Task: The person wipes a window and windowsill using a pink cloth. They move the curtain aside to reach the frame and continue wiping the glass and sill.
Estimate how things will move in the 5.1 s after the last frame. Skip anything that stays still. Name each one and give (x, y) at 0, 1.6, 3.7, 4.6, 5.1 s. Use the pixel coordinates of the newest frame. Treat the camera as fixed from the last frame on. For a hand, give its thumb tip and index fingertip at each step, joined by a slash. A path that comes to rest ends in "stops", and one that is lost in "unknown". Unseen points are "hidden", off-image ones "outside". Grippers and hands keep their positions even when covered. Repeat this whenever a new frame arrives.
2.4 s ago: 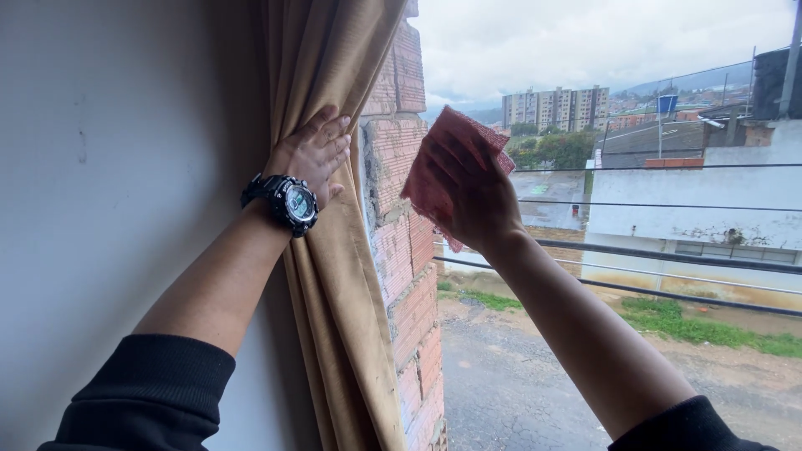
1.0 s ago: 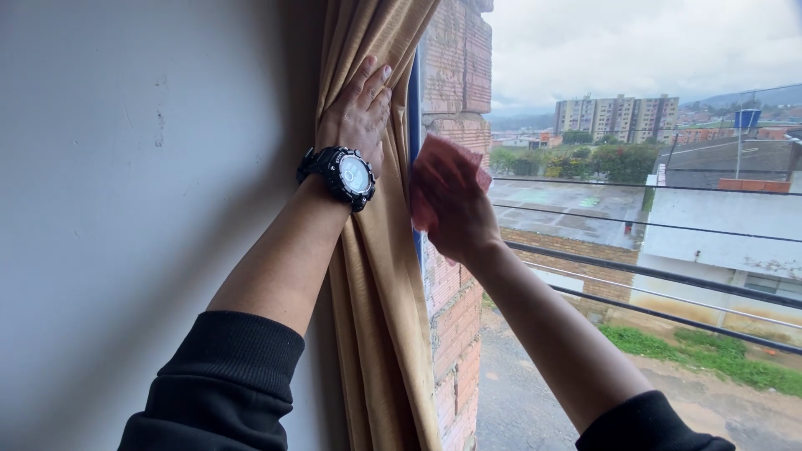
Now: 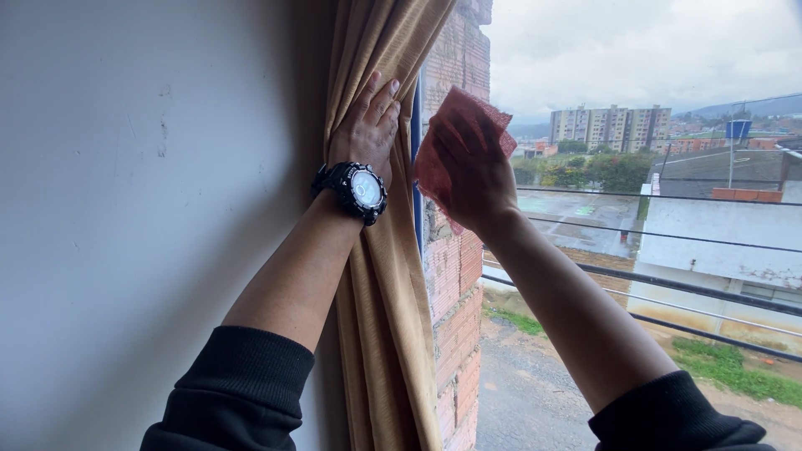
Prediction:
pink cloth: (461, 148) outside (563, 48) (478, 101) (486, 93)
tan curtain: (380, 223) (399, 142) (392, 169) (383, 164) (370, 160)
left hand: (393, 148)/(400, 105) (387, 13)/outside (418, 61)/(420, 2) (401, 79)/(416, 47) (382, 101)/(380, 85)
right hand: (427, 186)/(432, 126) (635, 52)/outside (517, 94)/(524, 34) (448, 137)/(450, 85) (448, 131)/(457, 78)

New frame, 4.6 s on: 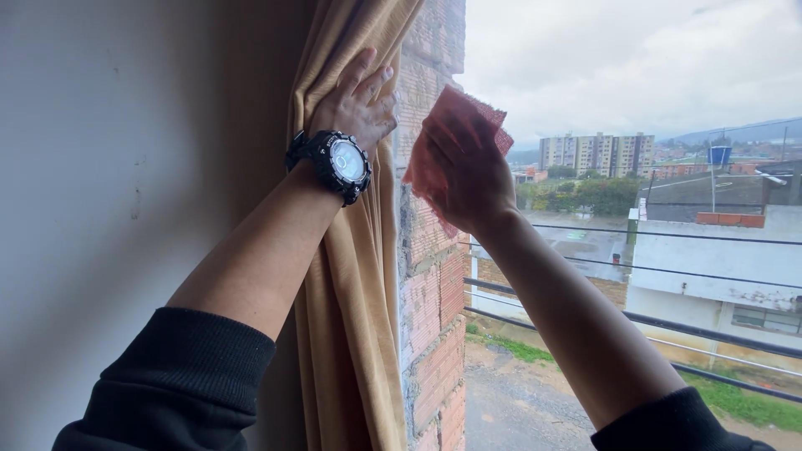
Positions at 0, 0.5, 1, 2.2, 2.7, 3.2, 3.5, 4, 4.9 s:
pink cloth: (456, 150) (463, 142) (448, 133) (445, 114) (457, 211) (556, 220) (692, 209) outside (639, 262)
tan curtain: (351, 219) (336, 215) (350, 220) (357, 224) (374, 252) (380, 270) (380, 254) (397, 234) (430, 257)
left hand: (368, 127)/(386, 92) (348, 151)/(347, 133) (379, 117)/(370, 53) (370, 114)/(380, 75) (384, 107)/(381, 73) (417, 204)/(428, 180) (448, 209)/(459, 186) (498, 245)/(507, 224) (551, 312)/(563, 292)
right hand: (424, 189)/(424, 133) (423, 184)/(431, 127) (414, 171)/(413, 125) (413, 138)/(399, 105) (432, 246)/(420, 214) (527, 249)/(512, 205) (636, 242)/(627, 194) outside (591, 305)/(587, 254)

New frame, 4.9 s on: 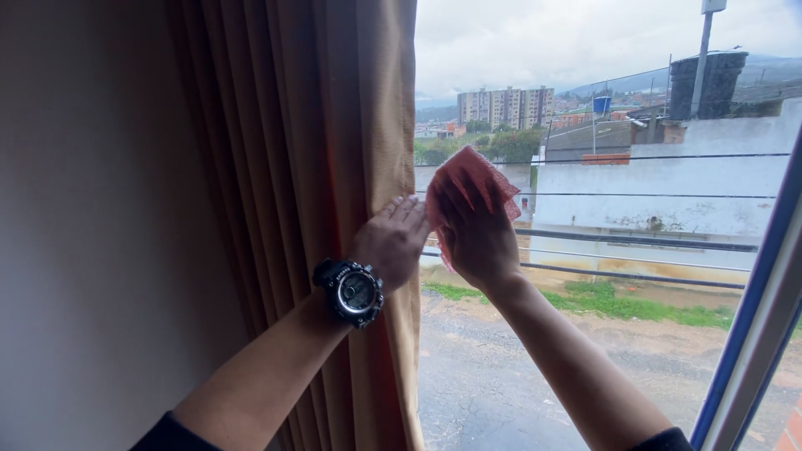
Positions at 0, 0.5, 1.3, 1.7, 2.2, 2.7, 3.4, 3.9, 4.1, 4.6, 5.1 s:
pink cloth: (470, 192) (502, 204) (681, 202) (687, 222) (758, 47) outside outside outside outside (786, 41) (695, 232)
tan curtain: (320, 207) outside stops
left hand: (419, 237)/(428, 221) (511, 230)/(500, 191) (655, 235)/(702, 204) (649, 251)/(699, 213) (741, 109)/(789, 45) (786, 26)/outside outside outside outside (789, 117)/outside (692, 277)/(716, 240)
right hand: (445, 227)/(437, 191) (481, 244)/(478, 203) (664, 245)/(688, 204) (669, 253)/(705, 213) (735, 112)/(761, 70) (715, 58)/(714, 39) outside outside outside (751, 107)/(760, 111) (691, 272)/(686, 281)

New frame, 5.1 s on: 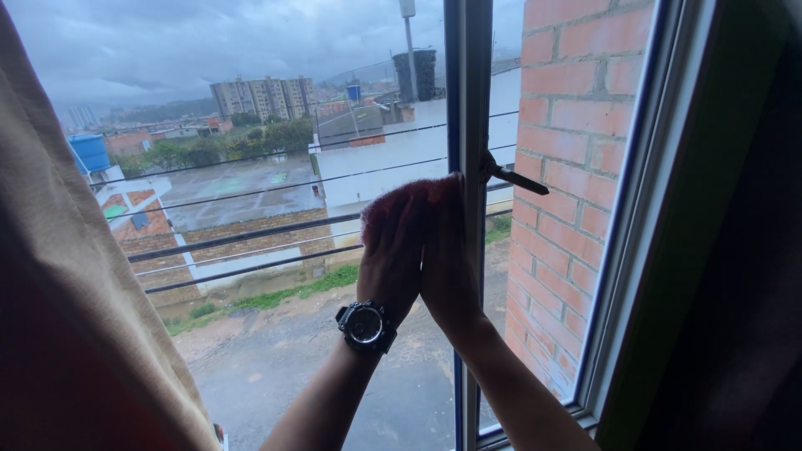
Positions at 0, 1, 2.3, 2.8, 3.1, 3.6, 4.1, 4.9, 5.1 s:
pink cloth: (414, 207) (417, 358) outside outside outside outside outside outside outside
left hand: (421, 244)/(426, 210) (422, 393)/(432, 367) outside outside outside outside outside outside outside
right hand: (420, 240)/(420, 249) (431, 375)/(442, 343) outside outside outside outside outside outside outside

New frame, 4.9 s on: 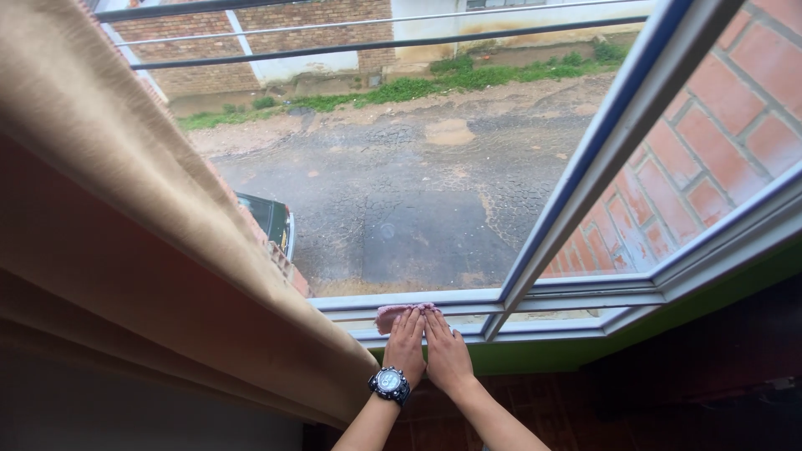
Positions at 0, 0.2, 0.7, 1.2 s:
pink cloth: (405, 316) (431, 312) (460, 309) (466, 301)
left hand: (418, 341)/(425, 314) (445, 335)/(451, 311) (475, 327)/(480, 304) (475, 332)/(486, 301)
right hand: (430, 352)/(423, 313) (457, 341)/(450, 310) (485, 336)/(480, 304) (499, 333)/(488, 302)

